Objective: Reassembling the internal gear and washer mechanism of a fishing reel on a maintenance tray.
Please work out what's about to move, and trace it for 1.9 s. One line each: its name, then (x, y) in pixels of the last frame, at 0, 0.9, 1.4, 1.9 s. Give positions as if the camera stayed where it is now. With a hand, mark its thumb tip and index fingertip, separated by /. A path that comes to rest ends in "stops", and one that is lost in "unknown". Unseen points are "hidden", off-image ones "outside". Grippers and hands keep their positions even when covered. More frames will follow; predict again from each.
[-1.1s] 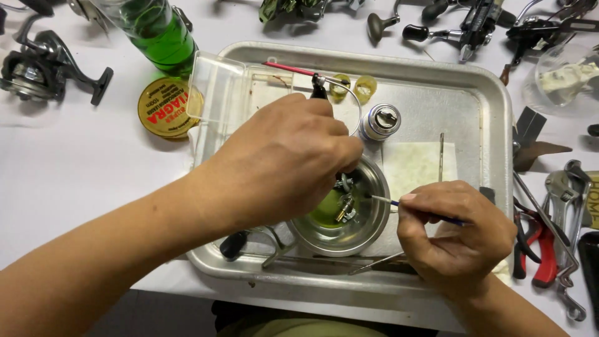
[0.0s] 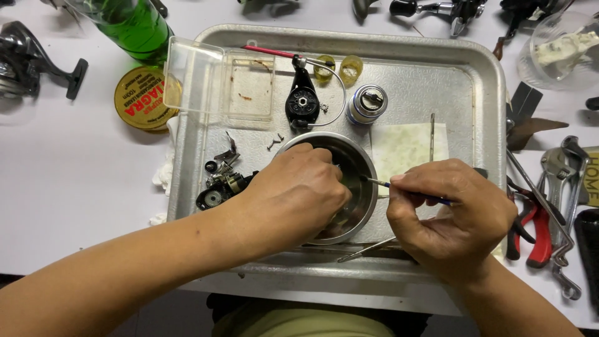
small blue-handled brush: (408, 190) (368, 207) (361, 205) (368, 206)
left hand: (332, 198)/(317, 208) (307, 187)/(306, 201) (316, 195)/(312, 204) (315, 188)/(315, 201)
right hand: (397, 179)/(400, 181) (350, 205)/(351, 206) (346, 203)/(344, 203) (344, 201)/(347, 204)

